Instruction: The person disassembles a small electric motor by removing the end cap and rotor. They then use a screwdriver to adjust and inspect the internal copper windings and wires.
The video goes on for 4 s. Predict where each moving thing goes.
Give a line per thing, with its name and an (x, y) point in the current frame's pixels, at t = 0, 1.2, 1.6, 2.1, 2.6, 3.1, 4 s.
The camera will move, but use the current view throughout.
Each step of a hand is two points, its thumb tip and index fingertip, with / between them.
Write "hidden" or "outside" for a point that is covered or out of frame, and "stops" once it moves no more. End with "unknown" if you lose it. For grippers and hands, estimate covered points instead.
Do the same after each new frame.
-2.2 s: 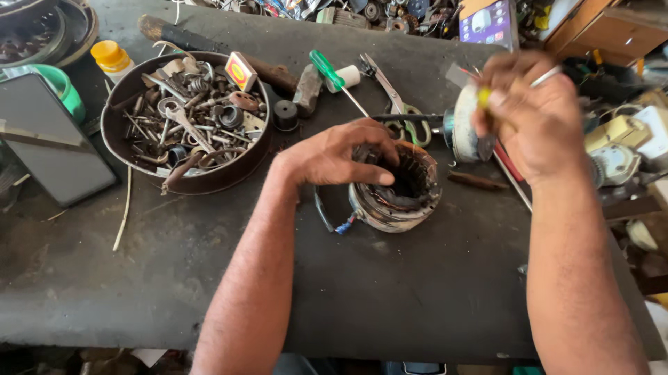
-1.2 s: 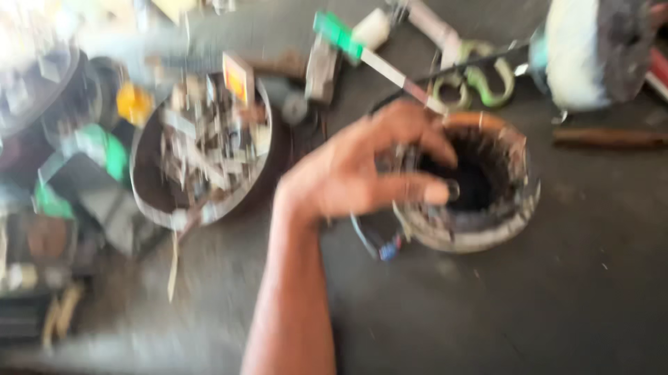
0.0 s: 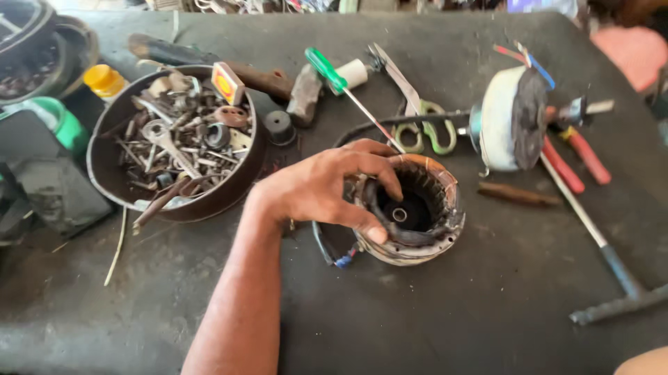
motor stator housing with copper windings: (409, 210) (409, 189) (412, 189) (413, 187) (415, 179) (414, 176) (414, 185)
small yellow-handled screwdriver: hidden (568, 169) (482, 202) (456, 203) (443, 193) (432, 186) (472, 197)
left hand: (377, 241)/(392, 194) (396, 182)/(386, 163) (400, 179)/(387, 163) (401, 175)/(388, 157) (402, 161)/(390, 150) (397, 156)/(388, 148) (401, 171)/(388, 157)
right hand: (538, 132)/(526, 116) (509, 182)/(505, 147) (505, 217)/(491, 193) (495, 214)/(475, 194) (481, 197)/(467, 181) (471, 187)/(457, 168) (477, 193)/(446, 185)

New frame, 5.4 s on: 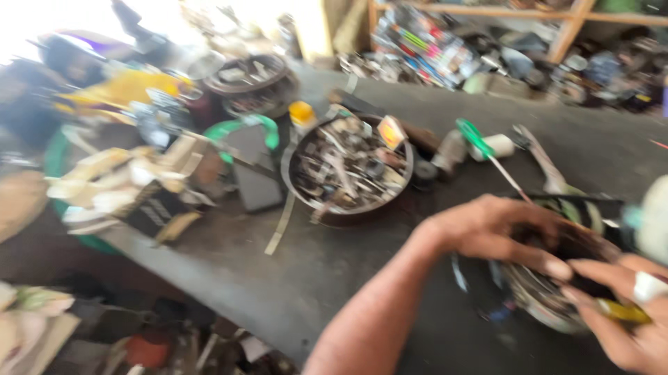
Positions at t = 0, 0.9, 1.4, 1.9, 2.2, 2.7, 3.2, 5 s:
motor stator housing with copper windings: (558, 279) (523, 267) (528, 271) (534, 267) (531, 268) (528, 264) (529, 270) (531, 278)
small yellow-handled screwdriver: (616, 309) outside (616, 262) (653, 342) stops
left hand: (555, 273)/(546, 248) (508, 280)/(509, 251) (509, 191)/(505, 180) (491, 261)/(483, 235) (496, 259)/(492, 239) (478, 197)/(467, 187) (538, 200)/(527, 197) (473, 309)/(468, 317)
right hand: (568, 287)/(571, 263) outside (620, 274)/(624, 258) (613, 271)/(615, 245) (587, 270)/(573, 252) (586, 268)/(574, 254) (582, 257)/(596, 225) outside

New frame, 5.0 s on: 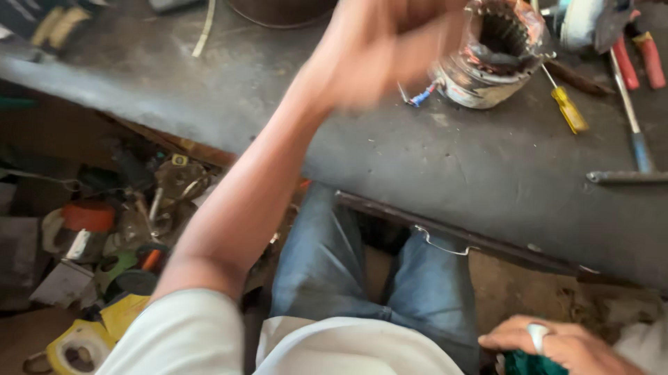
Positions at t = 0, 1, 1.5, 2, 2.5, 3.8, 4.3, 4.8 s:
red wire leads: hidden hidden hidden (381, 231) (365, 251) (330, 224) (368, 200) hidden
left hand: (447, 30)/(437, 49) (430, 198)/(440, 179) (424, 192)/(426, 178) (412, 235)/(420, 243) (324, 251)/(342, 254) (251, 178)/(260, 174) (267, 189)/(281, 193) outside
right hand: (512, 346)/(483, 339) (543, 296)/(545, 274) (531, 294)/(530, 274) (491, 293)/(491, 263) (449, 301)/(446, 264) (370, 270)/(370, 222) (481, 252)/(453, 244) outside

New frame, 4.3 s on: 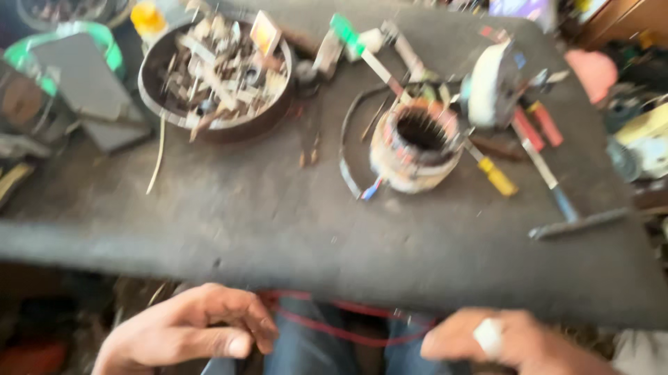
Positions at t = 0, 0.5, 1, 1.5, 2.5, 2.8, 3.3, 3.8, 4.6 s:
left hand: (241, 341)/(257, 336) (407, 53)/(403, 47) (413, 93)/(405, 89) (407, 102)/(402, 99) (406, 93)/(398, 106) (406, 87)/(397, 85) (407, 94)/(412, 86) (396, 103)/(409, 87) (393, 97)/(395, 90)
right hand: (473, 349)/(444, 340) (480, 73)/(478, 68) (461, 91)/(452, 89) (460, 112)/(447, 99) (460, 126)/(452, 89) (457, 131)/(453, 87) (427, 131)/(421, 94) (430, 107)/(437, 81) (430, 149)/(424, 98)

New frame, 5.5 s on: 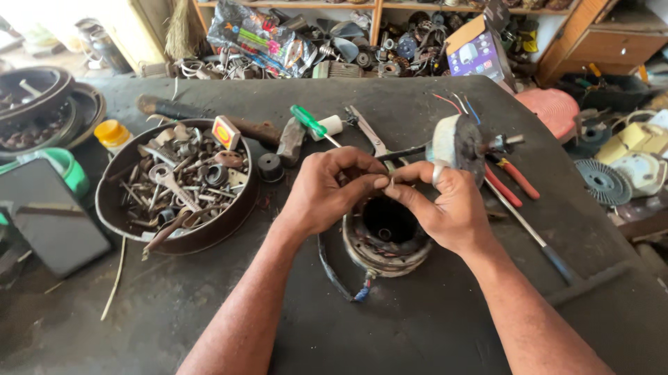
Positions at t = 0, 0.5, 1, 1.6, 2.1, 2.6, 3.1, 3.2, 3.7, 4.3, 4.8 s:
small yellow-handled screwdriver: (495, 257) (495, 257) (495, 257) (488, 253) (481, 250) (450, 197) (433, 171) stops
left hand: (381, 182)/(377, 174) (359, 190)/(367, 187) (360, 196)/(368, 193) (367, 196)/(371, 184) (364, 212)/(362, 189) (390, 244)/(362, 182) (386, 257)/(373, 183) stops
right hand: (396, 192)/(395, 183) (396, 204)/(397, 190) (382, 199)/(382, 184) (417, 173)/(401, 171) (456, 232)/(452, 212) (456, 196)/(452, 188) (431, 183)/(416, 188) (437, 183)/(410, 182) (419, 180)/(400, 182) (434, 185)/(396, 179) (426, 182)/(403, 186)

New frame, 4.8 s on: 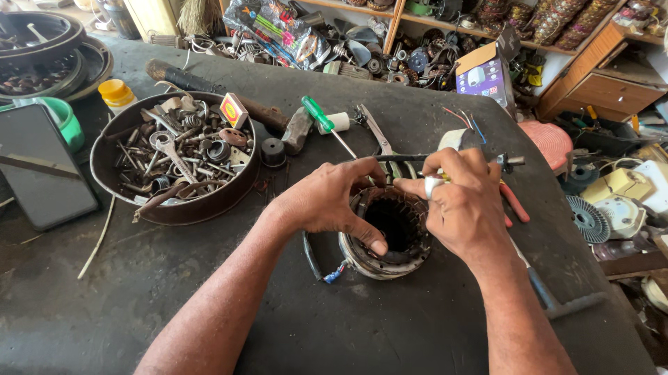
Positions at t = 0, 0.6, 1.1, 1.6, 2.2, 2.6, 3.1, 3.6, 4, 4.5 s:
small yellow-handled screwdriver: (436, 177) (419, 179) (428, 188) (410, 196) (405, 195) (406, 193) (405, 194) (403, 195) (401, 196) (390, 194)
left hand: (379, 253)/(376, 183) (381, 250)/(375, 176) (370, 184)/(374, 182) (374, 226)/(380, 179) (370, 231)/(384, 182) (371, 226)/(386, 182) stops
right hand: (428, 186)/(404, 187) (428, 192)/(392, 178) (409, 185)/(410, 176) (418, 199)/(414, 188) (414, 197)/(411, 188) (419, 194)/(410, 187) (426, 200)/(411, 188) (419, 200)/(409, 192) (415, 199)/(406, 191) (411, 196)/(397, 188)

